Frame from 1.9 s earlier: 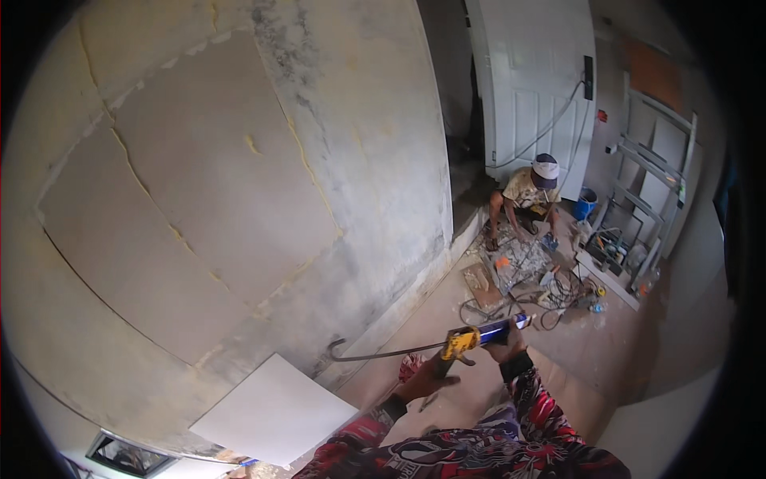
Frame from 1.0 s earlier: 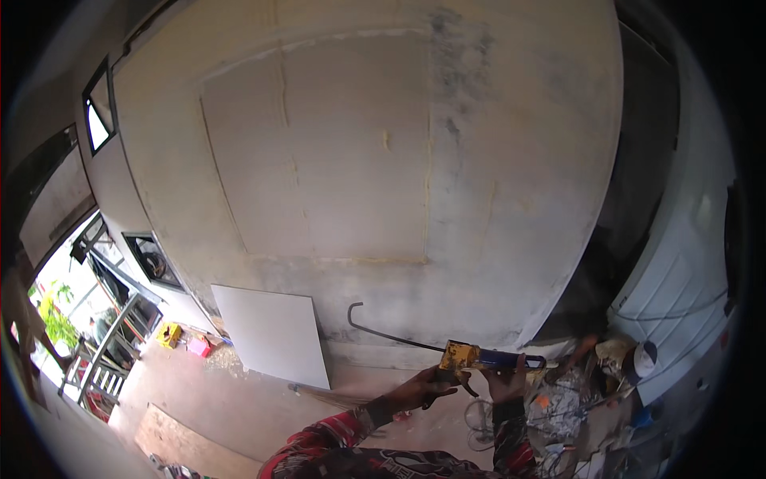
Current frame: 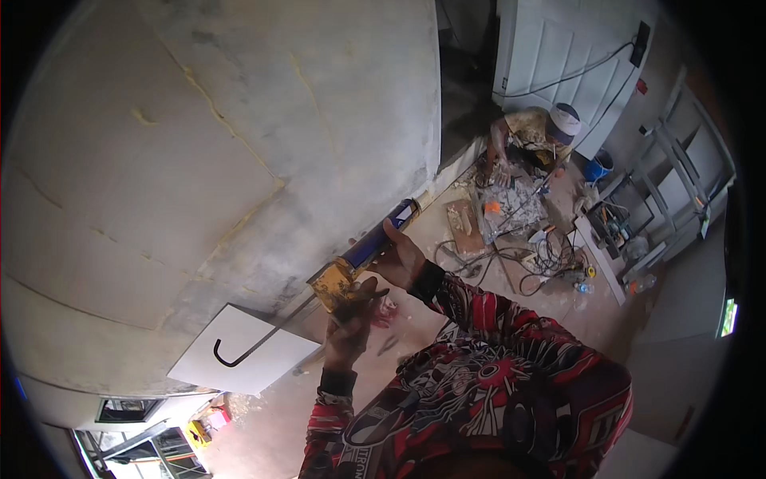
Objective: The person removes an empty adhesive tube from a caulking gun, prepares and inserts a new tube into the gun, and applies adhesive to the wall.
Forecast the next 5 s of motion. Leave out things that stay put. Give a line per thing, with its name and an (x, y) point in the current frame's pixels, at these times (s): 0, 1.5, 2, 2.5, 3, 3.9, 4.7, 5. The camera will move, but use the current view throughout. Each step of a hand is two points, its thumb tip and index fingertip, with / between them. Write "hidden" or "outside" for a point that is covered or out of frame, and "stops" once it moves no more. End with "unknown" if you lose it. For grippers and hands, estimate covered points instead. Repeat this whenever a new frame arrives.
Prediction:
yellow caulking gun with blue adhesive tube: (340, 278) (359, 253) (359, 251) (353, 233) (364, 226) (359, 196) (367, 176) (377, 141)
left hand: (357, 313)/(359, 286) (333, 263)/(339, 255) (333, 263)/(339, 252) (341, 262)/(343, 250) (342, 247)/(345, 233) (339, 220)/(341, 203) (346, 209)/(353, 179) (354, 179)/(365, 150)
right hand: (391, 218)/(369, 229) (458, 266)/(459, 272) (456, 265)/(458, 271) (457, 264)/(459, 270) (381, 192)/(364, 187) (375, 165)/(358, 166) (387, 149)/(367, 141) (399, 122)/(379, 110)

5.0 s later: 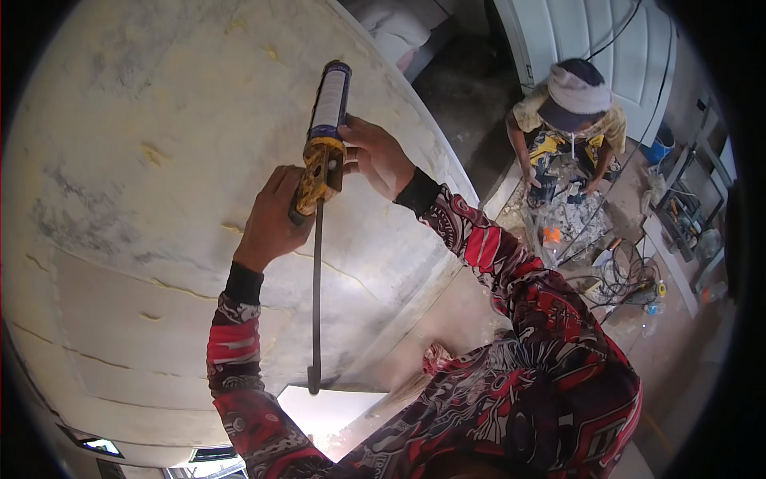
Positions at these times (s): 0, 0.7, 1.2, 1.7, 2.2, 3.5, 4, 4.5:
yellow caulking gun with blue adhesive tube: (323, 159) (331, 151) (326, 146) (292, 136) (188, 40) (168, 54) hidden hidden
left hand: (307, 208)/(306, 172) (308, 200)/(310, 170) (333, 199)/(325, 169) (301, 200)/(275, 152) (212, 94)/(205, 72) (188, 126)/(174, 92) (81, 37)/(82, 28) unknown
right hand: (340, 129)/(325, 124) (347, 121)/(330, 118) (343, 121)/(336, 126) (304, 97)/(297, 96) (202, 9)/(210, 19) (184, 14)/(180, 29) (296, 106)/(281, 105) (498, 278)/(508, 274)

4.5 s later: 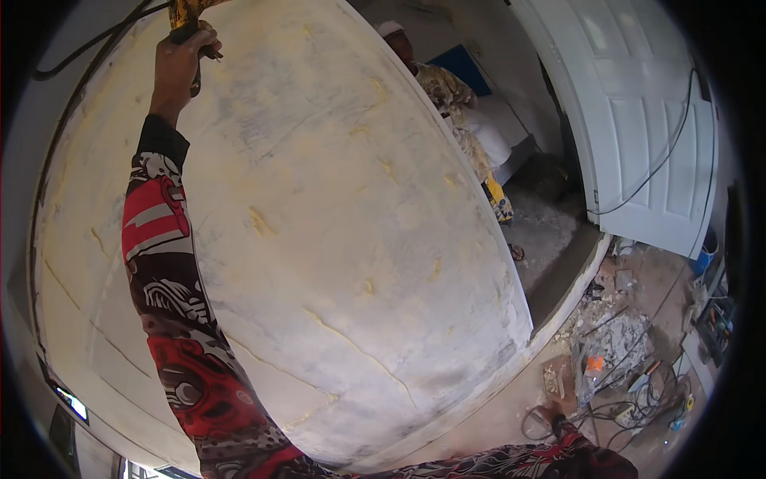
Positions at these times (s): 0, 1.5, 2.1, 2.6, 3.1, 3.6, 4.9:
yellow caulking gun with blue adhesive tube: (189, 6) (120, 49) (146, 84) (173, 94) (128, 104) (228, 176) (145, 226)
left hand: (211, 30)/(213, 33) (138, 63)/(144, 64) (162, 113)/(164, 113) (177, 138)/(187, 122) (145, 133)/(150, 121) (236, 211)/(234, 203) (175, 249)/(169, 237)
right hand: (534, 408)/(544, 404) (555, 409)/(560, 409) (552, 406)/(555, 406) (549, 407)/(552, 408) (547, 402)/(549, 405) (546, 404)/(545, 408) (545, 407)/(545, 410)

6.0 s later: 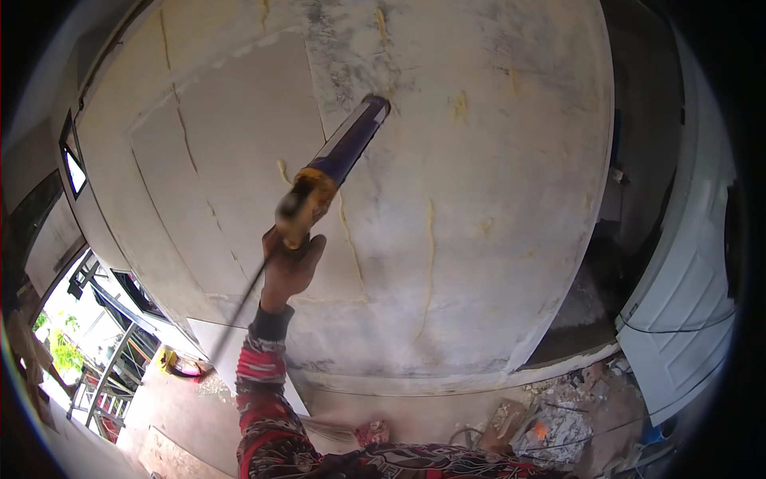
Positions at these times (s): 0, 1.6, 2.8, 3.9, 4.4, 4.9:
yellow caulking gun with blue adhesive tube: (308, 196) (211, 198) (172, 177) outside outside (180, 11)
left hand: (317, 238)/(315, 205) (244, 225)/(235, 208) (207, 218)/(188, 197) outside (190, 1)/outside (186, 49)/(188, 32)
right hand: (489, 438)/(488, 440) (207, 188)/(216, 181) (167, 157)/(176, 165) (465, 429)/(469, 430) (456, 423)/(459, 426) (452, 426)/(454, 429)

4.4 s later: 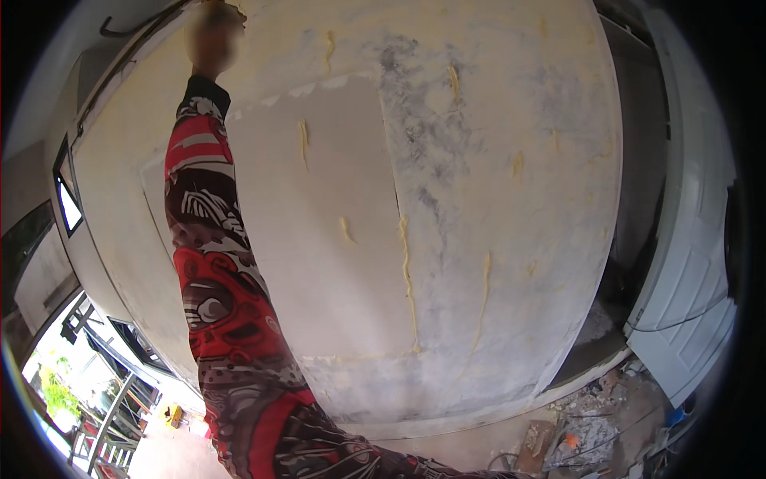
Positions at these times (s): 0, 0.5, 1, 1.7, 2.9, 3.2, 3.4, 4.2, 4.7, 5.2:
yellow caulking gun with blue adhesive tube: (224, 9) (225, 27) (247, 86) (166, 104) (293, 350) (302, 359) (297, 372) (384, 367) (364, 394) (359, 426)
left hand: (235, 17)/(236, 12) (228, 75)/(231, 55) (220, 124)/(229, 96) (191, 157)/(194, 128) (278, 370)/(279, 345) (296, 385)/(292, 358) (324, 403)/(315, 386) (399, 391)/(389, 382) (402, 390)/(393, 388) (395, 420)/(382, 410)
right hand: (502, 449)/(504, 450) (498, 452)/(499, 454) (496, 454)/(497, 457) (499, 454)/(500, 458) outside outside outside (545, 458)/(542, 457) (555, 445)/(551, 443) (549, 442)/(546, 442)

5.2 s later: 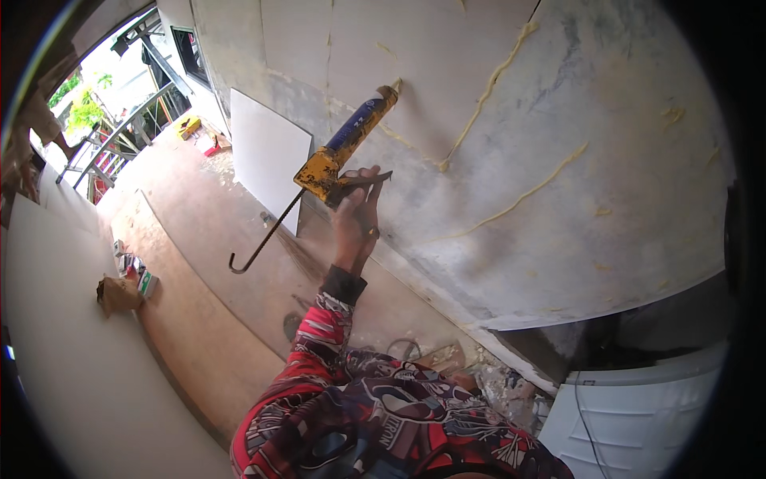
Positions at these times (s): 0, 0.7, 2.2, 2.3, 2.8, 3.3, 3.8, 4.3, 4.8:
yellow caulking gun with blue adhesive tube: (320, 171) (287, 225) (362, 251) (357, 254) (347, 290) (334, 278) (349, 267) (351, 272) (361, 278)
left hand: (359, 193)/(356, 174) (308, 242)/(306, 228) (391, 255)/(386, 242) (385, 259)/(382, 245) (366, 302)/(364, 289) (349, 277)/(349, 275) (358, 261)/(363, 261) (363, 268)/(368, 269) (374, 276)/(374, 271)
right hand: (449, 375)/(447, 372) (423, 368)/(422, 365) (483, 374)/(480, 371) (484, 375)/(482, 372) (473, 373)/(469, 366) (482, 392)/(479, 389) stops

